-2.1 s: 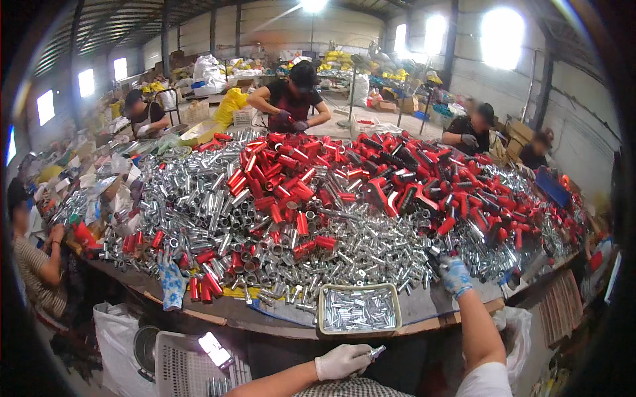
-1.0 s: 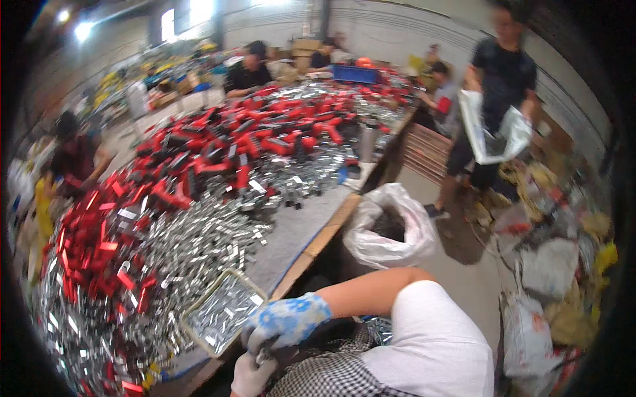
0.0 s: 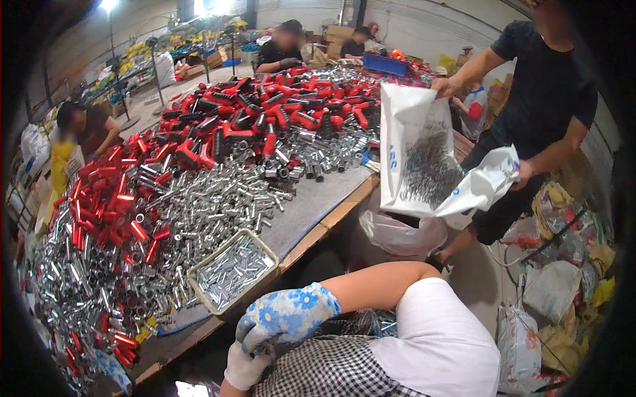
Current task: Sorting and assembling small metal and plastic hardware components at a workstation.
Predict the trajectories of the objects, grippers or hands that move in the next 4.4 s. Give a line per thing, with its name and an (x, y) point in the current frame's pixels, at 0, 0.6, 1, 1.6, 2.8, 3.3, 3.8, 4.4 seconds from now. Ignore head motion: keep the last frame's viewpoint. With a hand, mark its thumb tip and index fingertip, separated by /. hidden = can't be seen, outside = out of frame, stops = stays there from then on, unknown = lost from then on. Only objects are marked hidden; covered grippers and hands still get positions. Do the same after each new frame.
chrome nozzle sleeve: (249, 325) (240, 322) (235, 320) (242, 309) (232, 301) (233, 300) (242, 297) (245, 299)
tangled heap of dark springs: (430, 171) (430, 171) (430, 171) (430, 171) (430, 171) (430, 171) (419, 186) (410, 195)
left hand: (267, 345)/(265, 331) (235, 322)/(239, 317) (239, 319)/(244, 321) (246, 307)/(250, 311) (237, 303)/(239, 301) (240, 303)/(247, 309) (250, 305)/(257, 307) (250, 303)/(251, 295)
right hand: (272, 350)/(254, 350) (249, 334)/(223, 327) (255, 219)/(247, 207) (360, 207)/(328, 204) (339, 268)/(336, 258) (386, 240)/(392, 236) (388, 230)/(393, 230) (385, 230)/(387, 229)

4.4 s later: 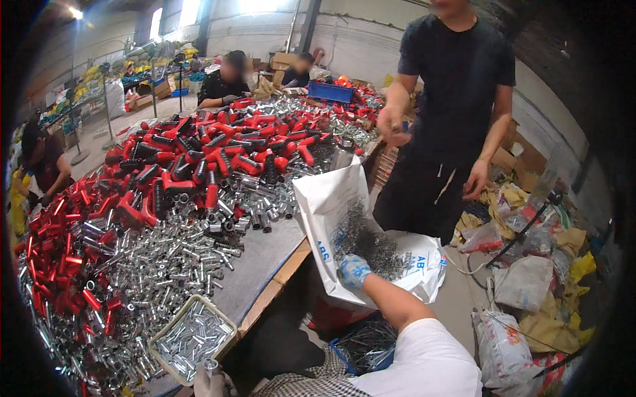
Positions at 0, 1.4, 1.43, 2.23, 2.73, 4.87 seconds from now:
chrome nozzle sleeve: (212, 367) (197, 368) (197, 367) (193, 370) (188, 372) hidden
left hand: (217, 372)/(216, 362) (203, 369)/(206, 366) (203, 369)/(205, 366) (196, 371)/(203, 370) (195, 376)/(205, 381) (216, 381)/(217, 383)
right hand: (344, 272)/(346, 270) (370, 241)/(360, 237) (370, 241)/(361, 237) (364, 240)/(353, 234) (346, 276)/(347, 263) (349, 276)/(354, 264)

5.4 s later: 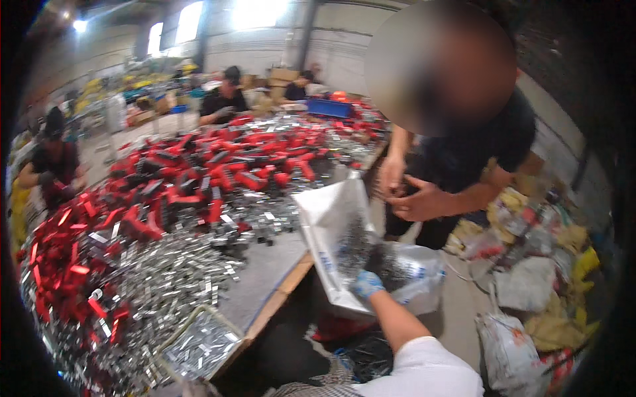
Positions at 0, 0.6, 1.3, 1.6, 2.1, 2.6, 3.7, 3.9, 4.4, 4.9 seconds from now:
chrome nozzle sleeve: hidden hidden (199, 379) (238, 382) (259, 389) (259, 393) hidden hidden hidden (260, 383)
left hand: (199, 379)/(207, 380) (197, 377)/(205, 380) (206, 382)/(214, 386) (239, 382)/(244, 383) outside/(265, 389) outside/(263, 392) (254, 396)/(249, 390) outside/(258, 393) (265, 395)/(258, 390) outside/(263, 391)
right hand: (356, 284)/(362, 278) (361, 278)/(364, 274) (343, 268)/(346, 261) (279, 353)/(258, 330) (266, 394)/(258, 382) (270, 392)/(246, 388) (258, 389)/(230, 377) (253, 376)/(237, 367) (266, 394)/(242, 387) (268, 389)/(257, 380)

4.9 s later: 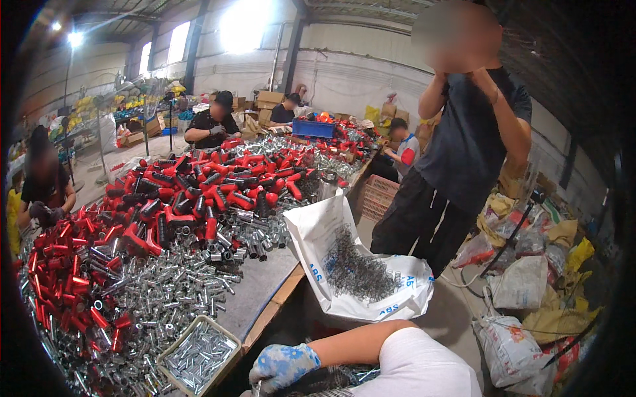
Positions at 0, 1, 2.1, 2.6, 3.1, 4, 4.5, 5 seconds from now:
red-handled spray gun with chrome barrel: hidden outside (230, 388) (227, 380) outside (291, 377) (280, 384) (268, 392)
chrome nozzle sleeve: (257, 388) (137, 396) hidden (147, 381) outside hidden hidden hidden
left hand: outside/(261, 396) (157, 391)/(167, 387) (135, 396)/(161, 391) (103, 355)/(122, 369) outside (277, 390)/(273, 384) (302, 322)/(303, 323) outside
right hand: (266, 391)/(254, 385) outside/(228, 385) (263, 384)/outside (252, 370)/(232, 375) (253, 385)/(232, 393) (269, 374)/(267, 375) outside/(264, 394) outside

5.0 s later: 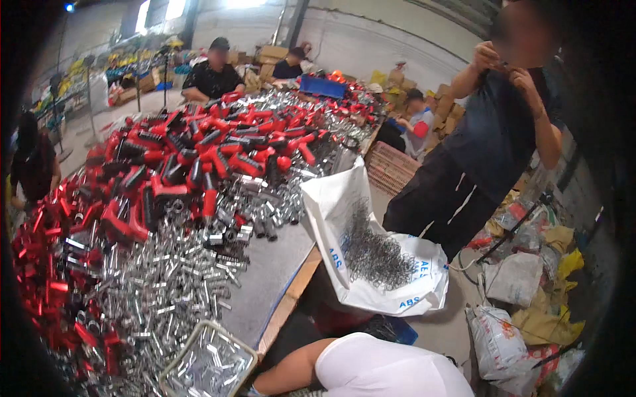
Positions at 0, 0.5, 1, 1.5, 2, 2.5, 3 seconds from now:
red-handled spray gun with chrome barrel: (273, 389) outside outside hidden hidden outside hidden
left hand: outside (246, 391)/(253, 388) unknown
right hand: outside (279, 396)/outside outside outside unknown

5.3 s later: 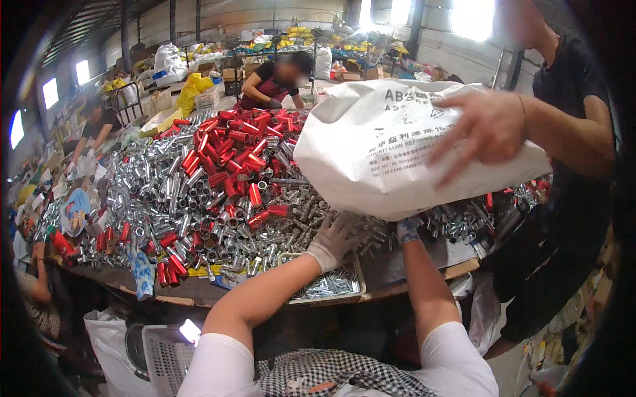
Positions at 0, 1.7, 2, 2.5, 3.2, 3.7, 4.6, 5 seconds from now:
small metal fitting: hidden hidden hidden (404, 226) (321, 281) hidden hidden hidden
small clump of dark springs: hidden hidden hidden hidden hidden hidden (264, 184) (223, 234)
left hand: (355, 258)/(366, 234) (348, 239)/(347, 207) (346, 223)/(346, 191) (356, 245)/(361, 222) (319, 286)/(314, 274) (274, 274)/(267, 265) (297, 289)/(293, 277) (301, 291)/(289, 278)
right hand: (401, 208)/(409, 200) (350, 198)/(377, 188) (348, 200)/(370, 188) (407, 225)/(415, 222) (335, 296)/(328, 276) (326, 269)/(320, 255) (264, 184)/(266, 180) (226, 219)/(224, 208)

